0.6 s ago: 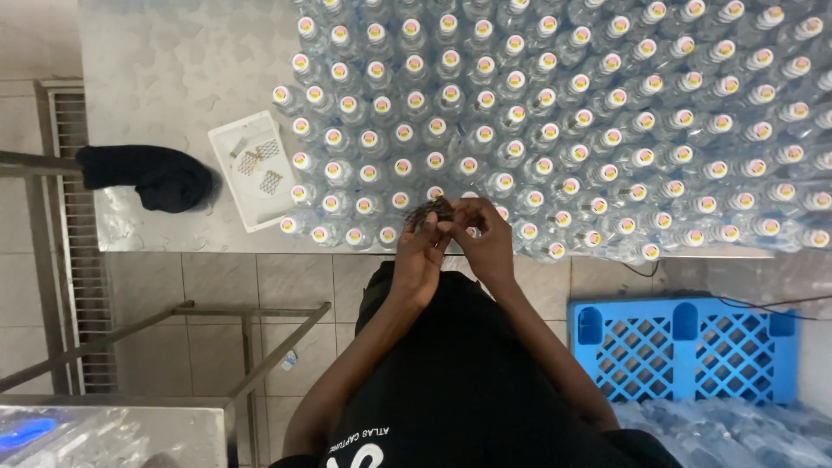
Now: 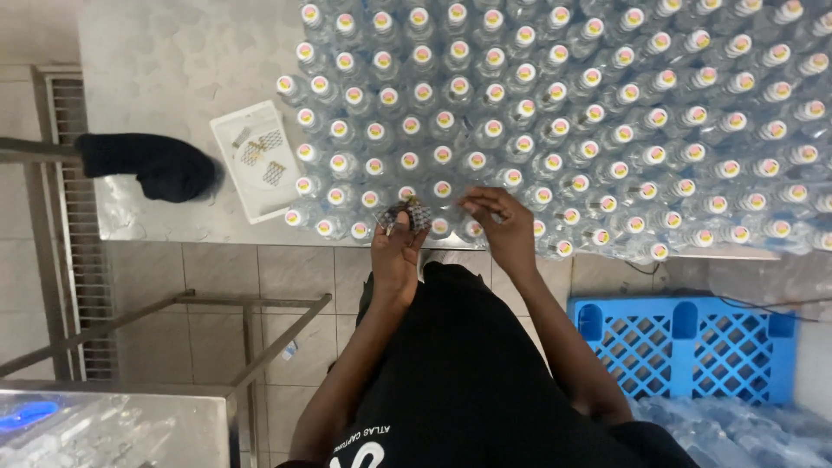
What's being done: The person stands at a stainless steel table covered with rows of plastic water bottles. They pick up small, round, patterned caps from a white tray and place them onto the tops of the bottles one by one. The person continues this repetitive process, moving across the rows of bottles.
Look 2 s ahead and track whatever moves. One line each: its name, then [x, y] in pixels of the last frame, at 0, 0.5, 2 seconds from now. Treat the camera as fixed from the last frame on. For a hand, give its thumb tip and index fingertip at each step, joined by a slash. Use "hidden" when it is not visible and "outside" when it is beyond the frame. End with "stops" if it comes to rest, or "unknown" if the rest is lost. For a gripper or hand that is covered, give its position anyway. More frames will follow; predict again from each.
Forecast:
bunch of patterned cap seals: [404, 216] [263, 233] [215, 222]
single small cap seal: [456, 204] [313, 150] hidden
left hand: [401, 214]/[398, 208] [253, 235]/[257, 227] [209, 218]/[212, 213]
right hand: [465, 207]/[468, 191] [324, 156]/[314, 143] [280, 159]/[276, 150]

